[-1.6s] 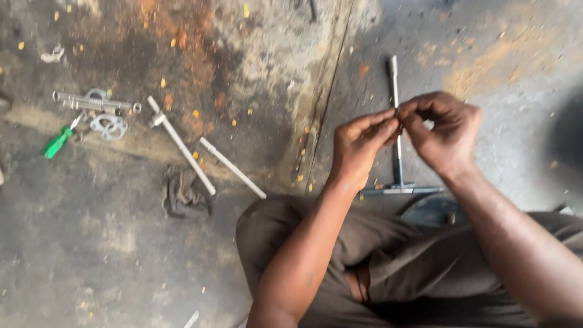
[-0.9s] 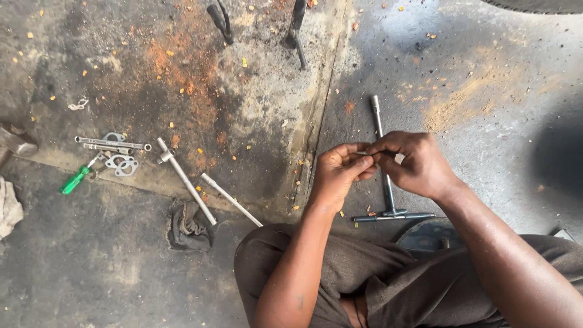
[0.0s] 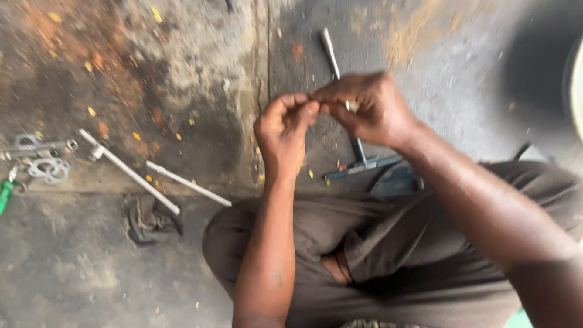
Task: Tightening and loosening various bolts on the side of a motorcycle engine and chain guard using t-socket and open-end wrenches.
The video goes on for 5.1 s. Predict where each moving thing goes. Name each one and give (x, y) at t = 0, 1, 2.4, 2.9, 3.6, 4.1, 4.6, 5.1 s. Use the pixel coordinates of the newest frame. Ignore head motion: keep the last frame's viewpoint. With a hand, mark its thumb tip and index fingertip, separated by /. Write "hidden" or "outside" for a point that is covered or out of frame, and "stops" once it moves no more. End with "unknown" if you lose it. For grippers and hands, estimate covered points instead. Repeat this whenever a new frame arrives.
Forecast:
small metal bolt: (312, 98) (298, 72) hidden hidden hidden hidden hidden hidden
left hand: (314, 107)/(308, 101) (295, 84)/(289, 69) outside outside outside outside outside outside
right hand: (323, 106)/(319, 101) (333, 81)/(336, 79) (305, 151)/(311, 140) (306, 154)/(317, 147) (307, 154)/(310, 144) stops

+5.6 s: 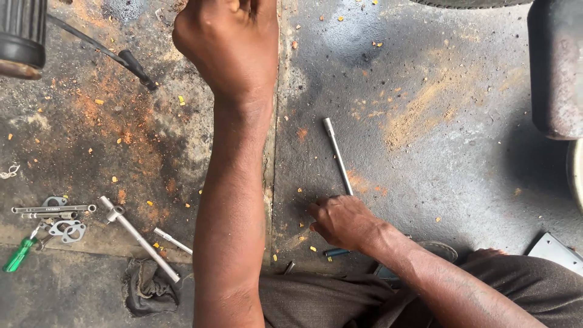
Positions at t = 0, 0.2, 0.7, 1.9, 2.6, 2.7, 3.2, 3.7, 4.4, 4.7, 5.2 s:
left hand: outside outside/(250, 5) outside outside outside/(220, 13) outside/(208, 2) (251, 88)/(242, 71) (257, 162)/(263, 148) (240, 159)/(251, 147) (236, 158)/(249, 146) (235, 156)/(249, 143)
right hand: (314, 228)/(317, 212) (316, 225)/(327, 217) (281, 20)/(295, 28) outside outside/(230, 4) outside outside outside outside outside outside

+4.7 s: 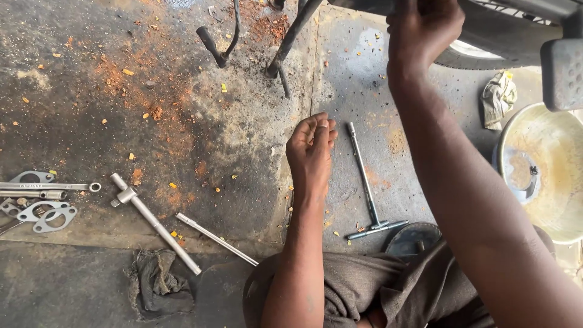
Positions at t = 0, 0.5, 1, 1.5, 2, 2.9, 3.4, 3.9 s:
right hand: outside outside/(398, 9) outside/(410, 2) outside/(416, 8) outside stops

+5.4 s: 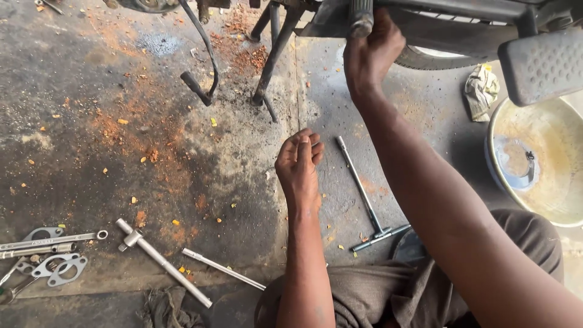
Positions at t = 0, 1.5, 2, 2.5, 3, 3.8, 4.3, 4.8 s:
T-socket wrench with blue handle: (363, 191) (363, 191) (363, 191) (363, 191) (363, 191) (362, 194) (397, 141) (391, 123)
left hand: (305, 137)/(309, 132) (305, 137)/(309, 130) (303, 135)/(308, 129) (305, 136)/(309, 131) (304, 134)/(309, 129) (320, 142)/(320, 138) (377, 110)/(369, 89) (366, 93)/(359, 64)
right hand: (370, 23)/(360, 12) (362, 13)/(362, 15) (369, 25)/(369, 11) (361, 13)/(364, 13) (358, 7)/(359, 11) (362, 203)/(372, 204) (383, 162)/(382, 143) (383, 148)/(379, 147)

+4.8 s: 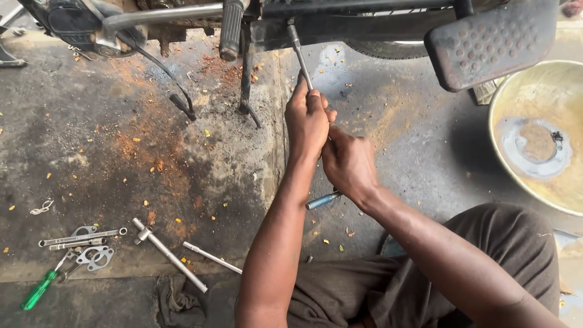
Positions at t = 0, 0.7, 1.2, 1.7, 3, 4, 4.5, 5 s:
T-socket wrench with blue handle: (320, 118) (316, 114) (316, 115) (301, 138) (316, 135) (296, 122) (294, 123) (299, 140)
left hand: (315, 92)/(308, 66) (313, 89)/(307, 63) (311, 92)/(306, 68) (344, 186)/(340, 187) (249, 183)/(251, 173) (375, 188)/(348, 193) (332, 222)/(328, 222) (248, 190)/(244, 183)
right hand: (329, 142)/(327, 141) (321, 142)/(320, 133) (320, 136)/(315, 122) (301, 156)/(298, 147) (389, 168)/(381, 195) (468, 69)/(460, 37) (234, 254)/(261, 246) (354, 179)/(354, 196)

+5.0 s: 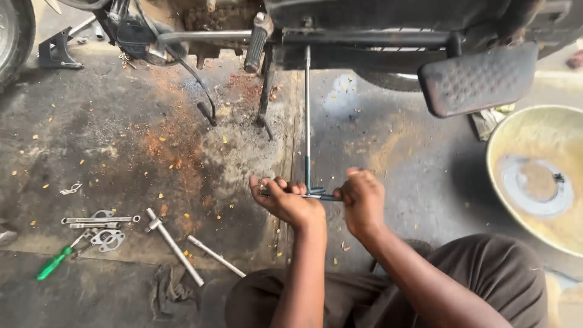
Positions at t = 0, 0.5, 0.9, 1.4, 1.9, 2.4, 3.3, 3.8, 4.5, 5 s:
T-socket wrench with blue handle: (308, 129) (300, 124) (301, 127) (289, 121) (313, 116) (299, 119) (293, 129) (297, 123) (309, 124) (310, 121)
left hand: (263, 178)/(261, 172) (357, 199)/(348, 181) (357, 197)/(334, 197) (292, 201)/(288, 197) (271, 177)/(290, 177) (325, 170)/(316, 179) (229, 189)/(258, 170) (226, 208)/(264, 193) (357, 225)/(330, 205) (349, 205)/(332, 196)
right hand: (359, 172)/(359, 188) (320, 179)/(326, 172) (319, 133)/(330, 101) (227, 212)/(262, 214) (353, 184)/(362, 199) (338, 166)/(332, 149) (290, 106)/(284, 121) (310, 213)/(307, 192) (311, 168)/(323, 163) (341, 200)/(339, 172)

